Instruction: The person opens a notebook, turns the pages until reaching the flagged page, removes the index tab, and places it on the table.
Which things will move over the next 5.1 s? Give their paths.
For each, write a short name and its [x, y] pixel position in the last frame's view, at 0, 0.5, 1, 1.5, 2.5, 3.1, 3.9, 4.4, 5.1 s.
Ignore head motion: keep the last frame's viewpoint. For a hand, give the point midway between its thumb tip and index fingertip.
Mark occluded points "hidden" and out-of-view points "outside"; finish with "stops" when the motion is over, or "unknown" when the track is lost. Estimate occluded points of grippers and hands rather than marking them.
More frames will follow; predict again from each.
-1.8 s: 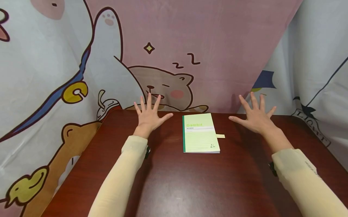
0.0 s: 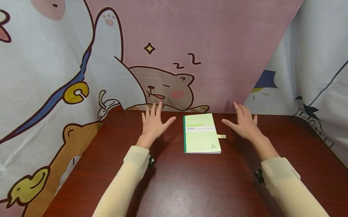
right hand: [233, 111] [231, 113] [229, 117] [226, 120] [222, 123] [220, 125] [218, 127] stops

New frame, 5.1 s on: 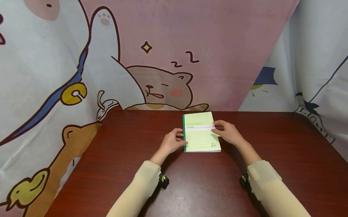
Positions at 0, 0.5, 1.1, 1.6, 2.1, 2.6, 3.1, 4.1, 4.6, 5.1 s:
left hand: [189, 136] [189, 136] [189, 136] [189, 137] [191, 139] [193, 141] stops
right hand: [217, 127] [217, 126] [218, 125] [218, 123] [218, 121] [216, 119] [214, 118] [208, 114] stops

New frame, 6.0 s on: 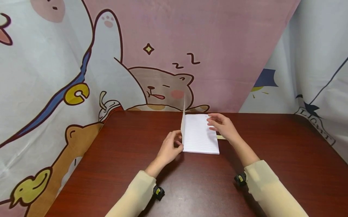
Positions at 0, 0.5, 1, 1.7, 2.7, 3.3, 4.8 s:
light green notebook: [197, 132] [190, 130] [187, 130] stops
left hand: [185, 139] [172, 127] [165, 122] [159, 128] [158, 137] stops
right hand: [212, 118] [213, 122] [212, 124] [217, 125] [217, 129] [218, 129] [220, 125]

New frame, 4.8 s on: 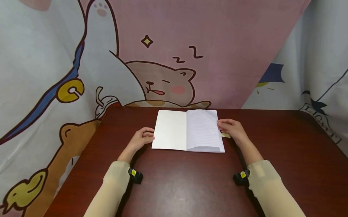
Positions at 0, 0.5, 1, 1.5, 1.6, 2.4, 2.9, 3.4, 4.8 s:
right hand: [222, 122] [221, 121] [218, 119] [210, 122] [209, 123] [205, 126] [202, 126] [197, 125] [183, 121]

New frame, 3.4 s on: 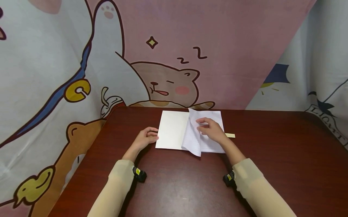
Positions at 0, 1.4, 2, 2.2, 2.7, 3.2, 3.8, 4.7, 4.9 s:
right hand: [201, 125] [187, 121] [181, 124] [179, 125] [178, 134] [180, 133] [188, 130] [209, 121] [213, 121]

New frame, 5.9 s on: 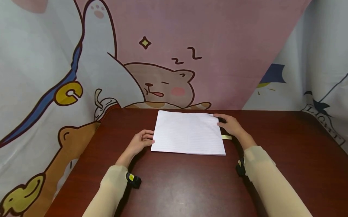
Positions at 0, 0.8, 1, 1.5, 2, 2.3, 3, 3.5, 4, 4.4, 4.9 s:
right hand: [220, 119] [220, 119] [220, 119] [220, 117] [220, 113] [220, 119] [220, 119] [221, 118] [215, 120] [215, 120] [212, 122]

